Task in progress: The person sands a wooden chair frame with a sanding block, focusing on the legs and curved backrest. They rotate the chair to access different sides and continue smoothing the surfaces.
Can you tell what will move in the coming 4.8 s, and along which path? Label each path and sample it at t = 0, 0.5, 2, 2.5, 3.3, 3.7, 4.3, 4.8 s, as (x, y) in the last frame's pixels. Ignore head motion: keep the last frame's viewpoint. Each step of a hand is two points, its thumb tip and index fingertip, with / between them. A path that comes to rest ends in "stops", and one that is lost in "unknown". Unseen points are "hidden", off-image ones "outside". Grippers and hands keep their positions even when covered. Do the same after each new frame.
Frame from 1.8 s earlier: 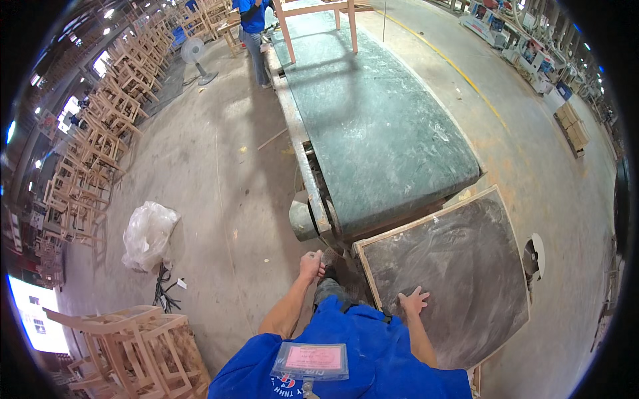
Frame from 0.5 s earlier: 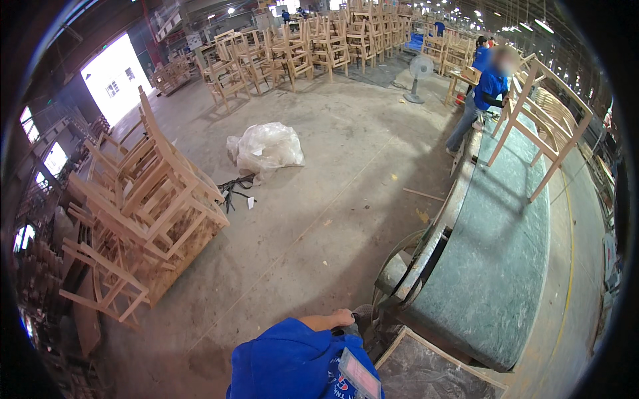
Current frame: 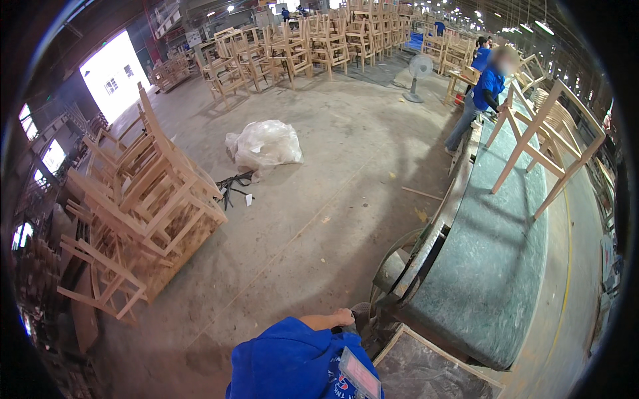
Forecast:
wooden armchair frame: (544, 142) (544, 142) (535, 136) (541, 135) (551, 198) (555, 203) (555, 175) (559, 181)
small grey sanding pad: hidden hidden hidden hidden (465, 158) (483, 196) (483, 191) (505, 162)
left hand: (355, 320)/(352, 317) (359, 320)/(356, 319) (362, 252)/(359, 255) (366, 251)/(360, 255) (470, 144)/(472, 147) (489, 196)/(490, 205) (487, 192)/(486, 196) (511, 157)/(518, 164)

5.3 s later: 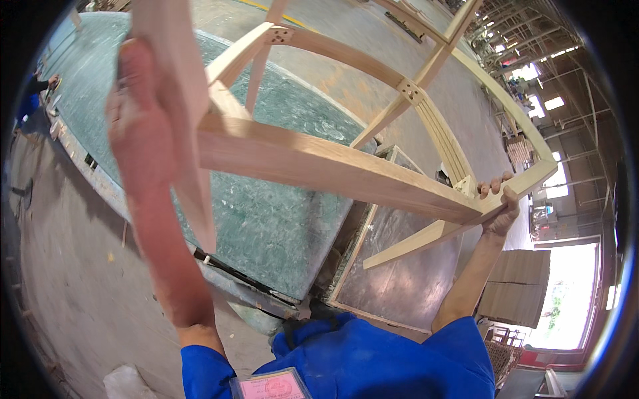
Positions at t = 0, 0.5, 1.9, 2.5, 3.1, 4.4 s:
wooden armchair frame: (324, 120) (352, 129) (512, 259) (499, 260) (499, 304) (416, 350)
small grey sanding pad: (122, 75) hidden (442, 290) (479, 214) (463, 292) hidden
left hand: (126, 46)/(144, 40) (120, 125)/(129, 97) (452, 288)/(454, 254) (488, 215)/(475, 206) (458, 301)/(445, 279) outside
right hand: (508, 189)/(504, 173) (538, 189)/(519, 165) (529, 262)/(528, 256) (523, 251)/(521, 251) (531, 282)/(531, 282) (511, 381)/(513, 377)

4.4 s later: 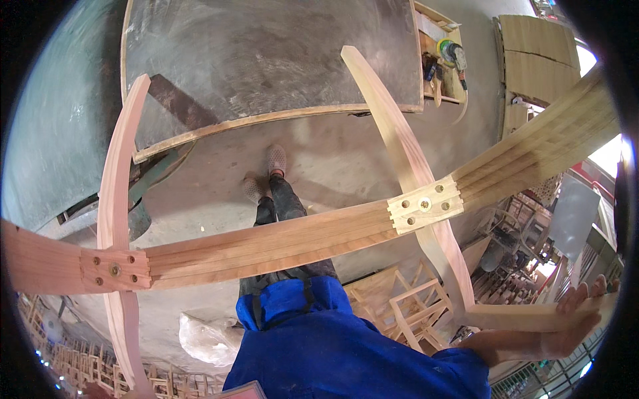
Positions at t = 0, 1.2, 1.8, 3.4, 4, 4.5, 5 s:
wooden armchair frame: (290, 199) (173, 216) hidden hidden hidden hidden hidden
right hand: (598, 313)/(603, 284) (343, 248)/(351, 240) unknown

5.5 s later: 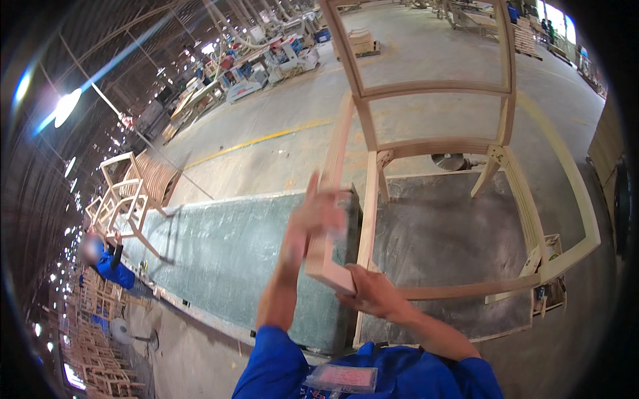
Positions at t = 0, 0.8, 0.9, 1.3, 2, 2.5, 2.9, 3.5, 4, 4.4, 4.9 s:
wooden armchair frame: (439, 180) (429, 185) (416, 188) (415, 202) (410, 220) (441, 201) (440, 201) (448, 203) (449, 204) (444, 207) (437, 207)
small grey sanding pad: (334, 217) (323, 255) (322, 264) (343, 259) (350, 238) (345, 243) (340, 244) (325, 247) (307, 242) (303, 236) (283, 283)
left hand: (287, 237)/(345, 225) (300, 285)/(311, 231) (323, 283)/(302, 246) (353, 275)/(316, 262) (368, 261)/(329, 240) (362, 259)/(347, 240) (354, 260)/(331, 243) (340, 264)/(311, 251) (329, 258)/(299, 241) (324, 254)/(296, 237) (303, 290)/(281, 272)
right hand: (341, 298)/(346, 273) (343, 298)/(345, 267) (354, 288)/(344, 259) (376, 265)/(343, 249) (372, 261)/(354, 233) (393, 283)/(404, 279) (389, 286)/(404, 286) (383, 291)/(398, 286) (384, 289)/(397, 287) (385, 289)/(397, 286) (390, 287)/(402, 282)

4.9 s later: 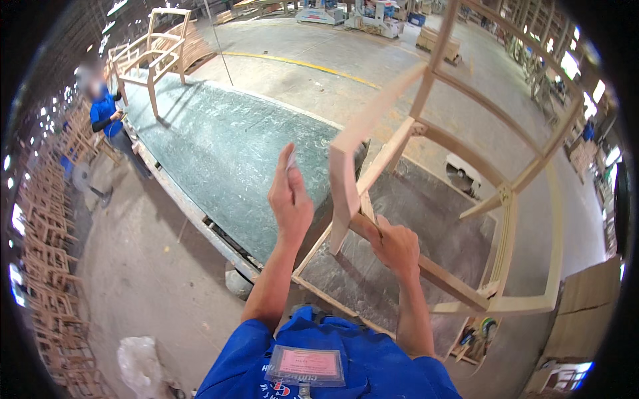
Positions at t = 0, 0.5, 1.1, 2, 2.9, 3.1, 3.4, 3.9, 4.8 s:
wooden armchair frame: (444, 185) (447, 176) (441, 156) (444, 179) (442, 198) (445, 201) (447, 199) (447, 199) (442, 199)
small grey sanding pad: (291, 160) (363, 171) (344, 164) (344, 176) (328, 146) (326, 170) (331, 154) (330, 181) (327, 187)
left hand: (305, 176)/(295, 150) (357, 193)/(339, 157) (338, 159)/(360, 156) (334, 183)/(346, 171) (332, 146)/(294, 108) (332, 170)/(281, 149) (338, 158)/(270, 144) (329, 171)/(270, 160) (330, 176)/(276, 161)
right hand: (371, 226)/(381, 229) (380, 228)/(388, 234) (387, 233)/(392, 243) (372, 225)/(383, 235) (375, 264)/(386, 236) (374, 264)/(386, 236) (374, 266)/(388, 236) (375, 269)/(388, 238) (379, 270)/(390, 242)

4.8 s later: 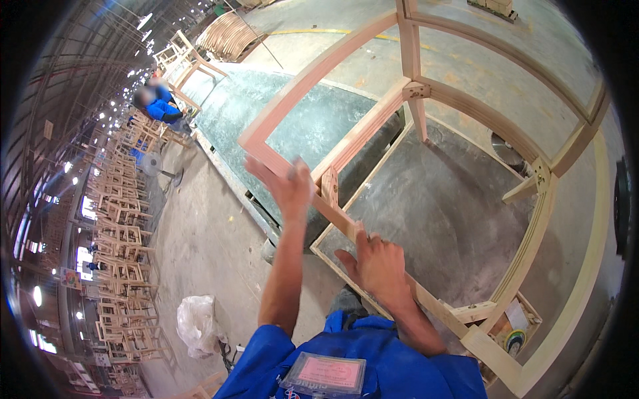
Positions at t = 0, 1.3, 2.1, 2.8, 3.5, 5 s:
wooden armchair frame: (439, 180) (424, 162) (412, 153) (446, 208) (480, 226) (482, 191)
small grey sanding pad: (296, 167) (284, 143) (296, 188) (377, 332) hidden hidden
left hand: (297, 156)/(244, 149) (287, 140)/(229, 131) (290, 197)/(285, 180) (369, 328)/(384, 317) (501, 359)/(507, 348) (532, 366)/(564, 336)
right hand: (343, 253)/(363, 225) (351, 248)/(370, 227) (424, 296)/(459, 291) (521, 343)/(551, 336) (553, 247)/(552, 224) (594, 196)/(599, 171)

